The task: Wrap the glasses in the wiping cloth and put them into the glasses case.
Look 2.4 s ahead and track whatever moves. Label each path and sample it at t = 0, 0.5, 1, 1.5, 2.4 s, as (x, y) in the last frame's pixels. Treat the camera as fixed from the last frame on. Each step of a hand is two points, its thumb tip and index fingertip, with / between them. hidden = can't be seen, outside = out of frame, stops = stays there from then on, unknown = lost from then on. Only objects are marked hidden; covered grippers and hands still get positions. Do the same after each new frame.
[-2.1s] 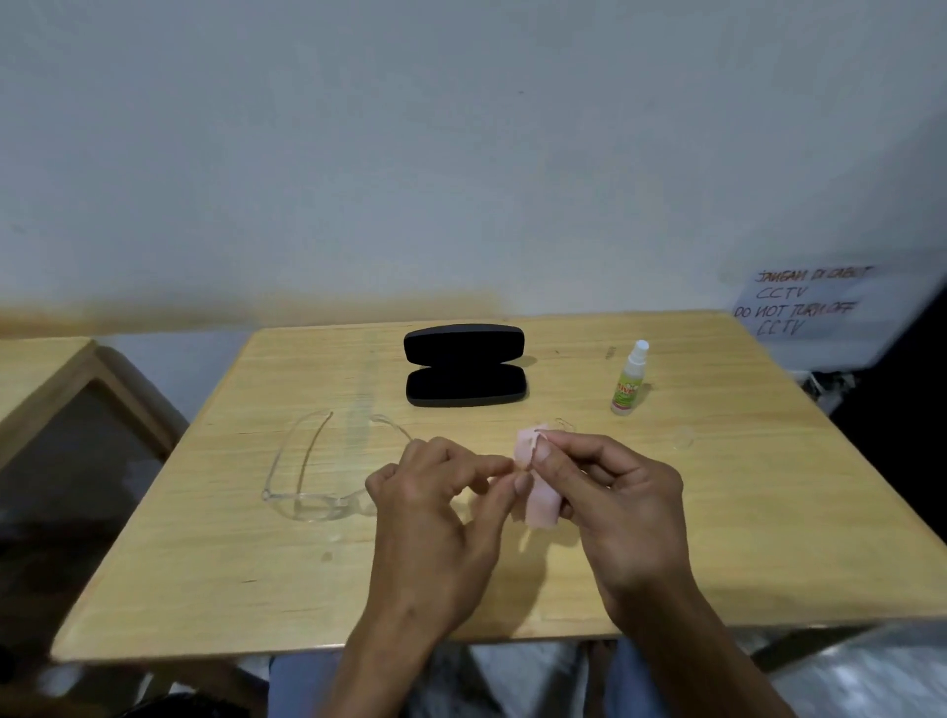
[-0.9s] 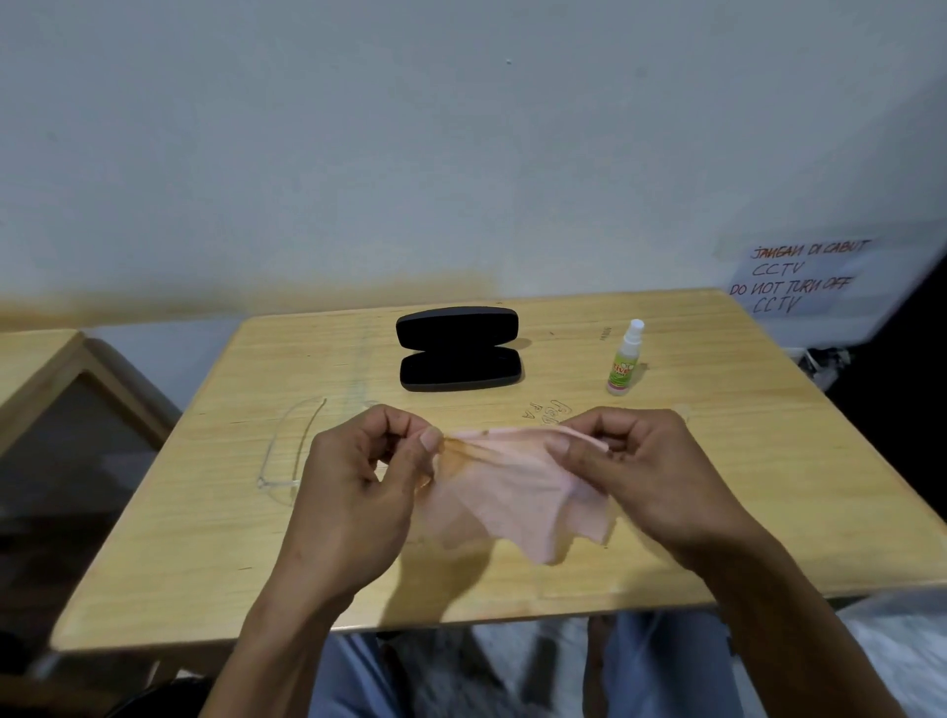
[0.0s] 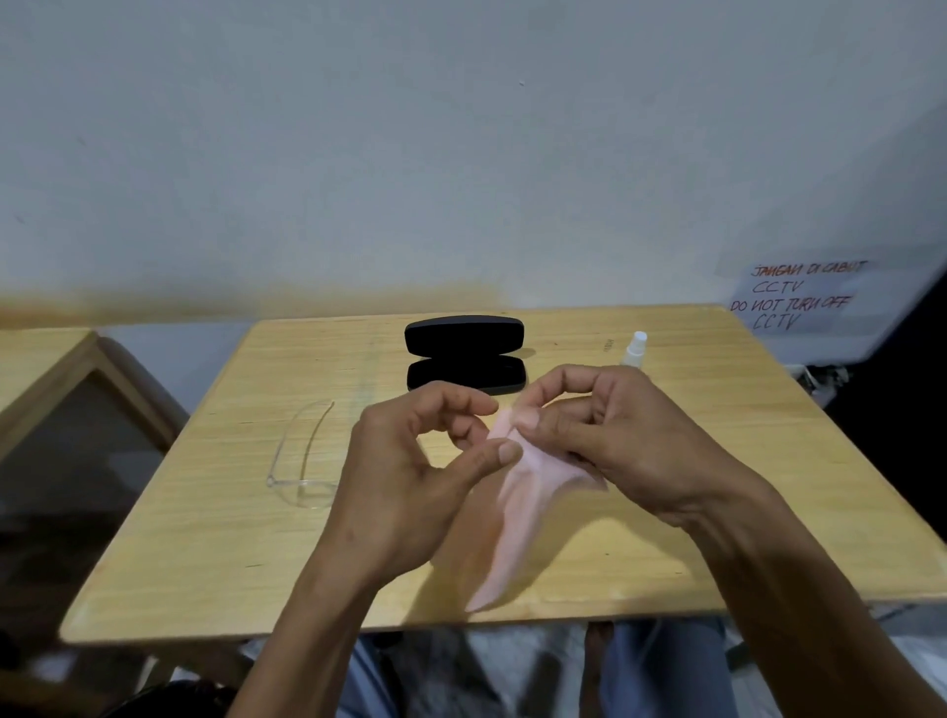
pink wiping cloth: (515, 500) (505, 467) (501, 455) (515, 438) (519, 489)
left hand: (515, 446)/(494, 411) (437, 402)/(441, 415) (403, 397)/(411, 411) (425, 366)/(438, 385) (448, 558)/(457, 553)
right hand: (521, 425)/(517, 416) (557, 444)/(562, 449) (581, 405)/(581, 409) (594, 364)/(594, 371) (602, 549)/(599, 543)

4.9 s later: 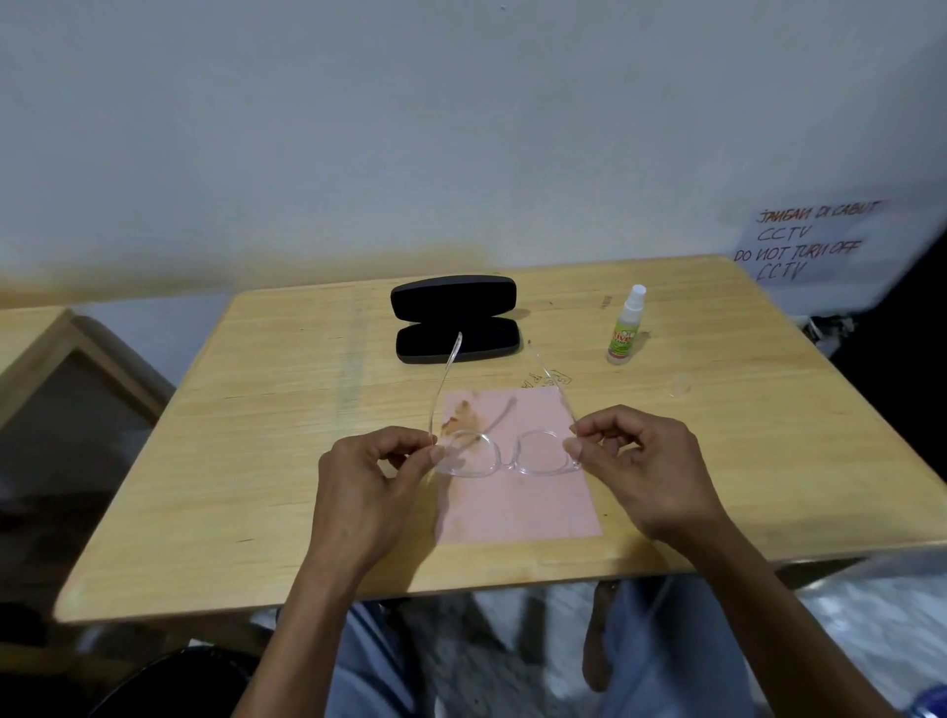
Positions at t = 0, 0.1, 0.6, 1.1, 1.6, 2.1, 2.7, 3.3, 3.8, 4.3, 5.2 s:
pink wiping cloth: (515, 474) (515, 474) (515, 474) (515, 474) (515, 471) (515, 488) (515, 487) (515, 492) (510, 464) (510, 456) (509, 455)
clear-framed glasses: (511, 450) (511, 451) (511, 451) (512, 461) (512, 461) (512, 461) (512, 461) (512, 461) (512, 461) (512, 461) (437, 393)
left hand: (438, 448)/(440, 448) (438, 445)/(440, 448) (445, 448)/(445, 450) (429, 395)/(422, 386) (453, 398)/(454, 403) (433, 435)/(439, 445) (431, 435)/(440, 462) (459, 532)/(451, 523) (438, 480)/(435, 469) (425, 447)/(434, 459) (434, 435)/(420, 429)
right hand: (570, 444)/(578, 438) (569, 444)/(577, 439) (573, 442)/(580, 432) (566, 386)/(566, 379) (554, 388)/(554, 394) (576, 426)/(575, 440) (581, 417)/(579, 439) (588, 532)/(585, 519) (581, 473)/(584, 463) (578, 440)/(580, 448) (576, 436)/(570, 429)

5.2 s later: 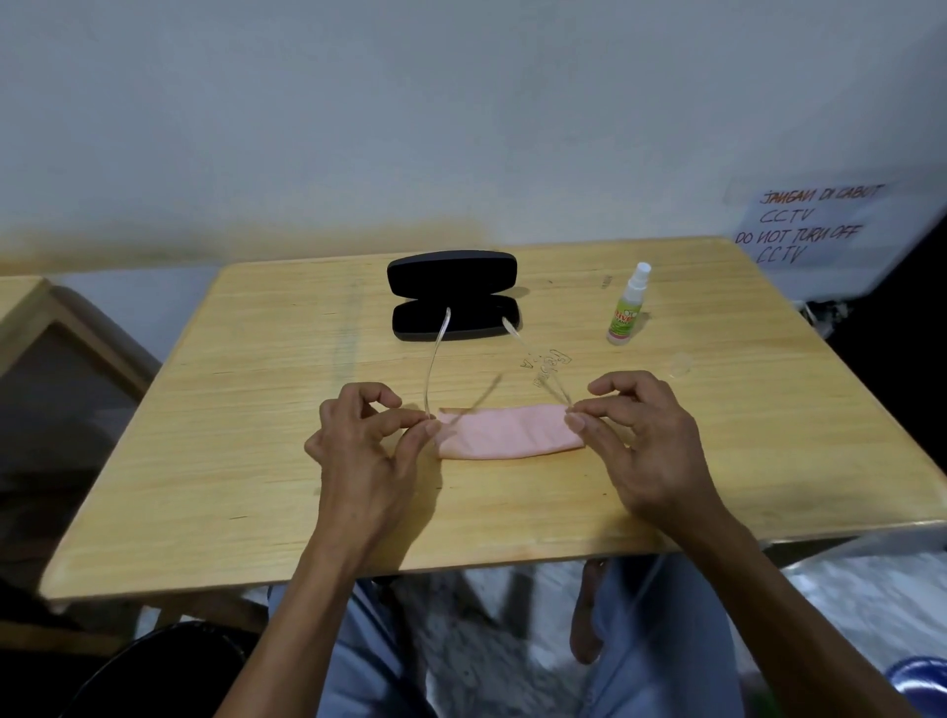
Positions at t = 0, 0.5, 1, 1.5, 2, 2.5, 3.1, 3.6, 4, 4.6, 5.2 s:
pink wiping cloth: (507, 434) (507, 434) (507, 434) (514, 432) (505, 419) (454, 304) (456, 311) stops
clear-framed glasses: (435, 370) (503, 434) (516, 430) (512, 435) (504, 421) (453, 305) stops
left hand: (433, 413)/(418, 407) (446, 424)/(446, 425) (469, 439)/(463, 399) (464, 441)/(463, 428) (452, 428)/(452, 420) (407, 308)/(405, 304) (418, 317)/(415, 311) (419, 313)/(416, 312) (407, 297)/(394, 282) (405, 256)/(399, 271) (403, 290)/(399, 289)
right hand: (577, 415)/(571, 408) (549, 443)/(546, 442) (569, 445)/(574, 391) (568, 444)/(571, 429) (561, 427)/(563, 417) (504, 309)/(508, 302) (499, 316)/(503, 314) (499, 316)/(500, 312) (513, 288)/(520, 270) (500, 259)/(500, 268) (506, 288)/(502, 276)

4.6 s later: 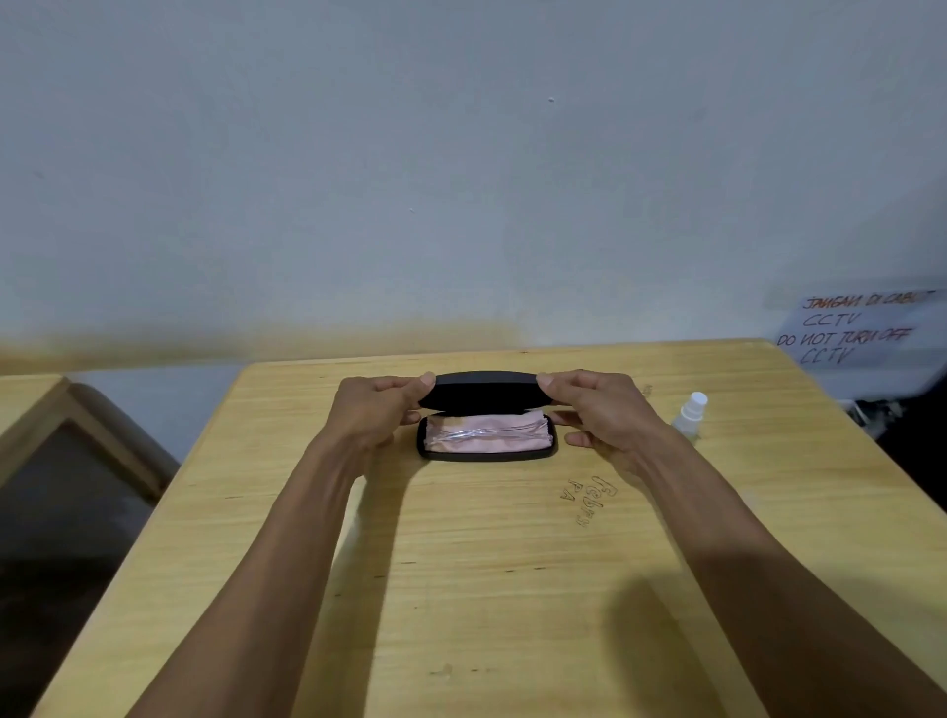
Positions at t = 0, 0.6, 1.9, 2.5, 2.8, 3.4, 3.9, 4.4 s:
black glasses case: (487, 410) (486, 420) (487, 433) (487, 437) (487, 410) (475, 353) stops
left hand: (436, 374)/(427, 385) (432, 411)/(428, 406) (435, 453)/(422, 427) (447, 458)/(423, 419) (451, 422)/(430, 393) (446, 364)/(426, 345) (443, 363)/(425, 341) (463, 422)/(445, 391)
right hand: (537, 377)/(536, 384) (543, 408)/(538, 393) (547, 441)/(540, 409) (527, 460)/(541, 415) (526, 431)/(539, 392) (503, 363)/(517, 334) (502, 366)/(517, 335) (543, 448)/(552, 406)

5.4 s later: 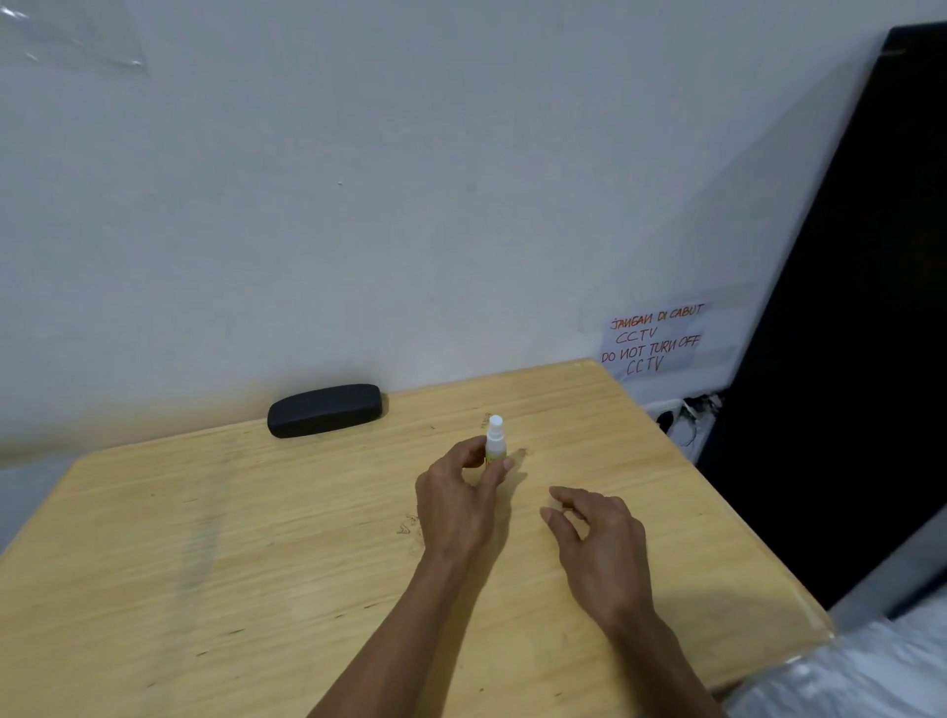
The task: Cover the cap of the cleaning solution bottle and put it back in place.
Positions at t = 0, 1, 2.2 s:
small spray bottle with green label: (494, 450) (482, 500) (467, 451)
clear bottle cap: (553, 502) (484, 471) (475, 417)
left hand: (508, 456)/(495, 438) (490, 508)/(480, 484) (360, 493)/(331, 467)
right hand: (547, 512)/(550, 490) (489, 476)/(482, 456) (464, 435)/(470, 406)

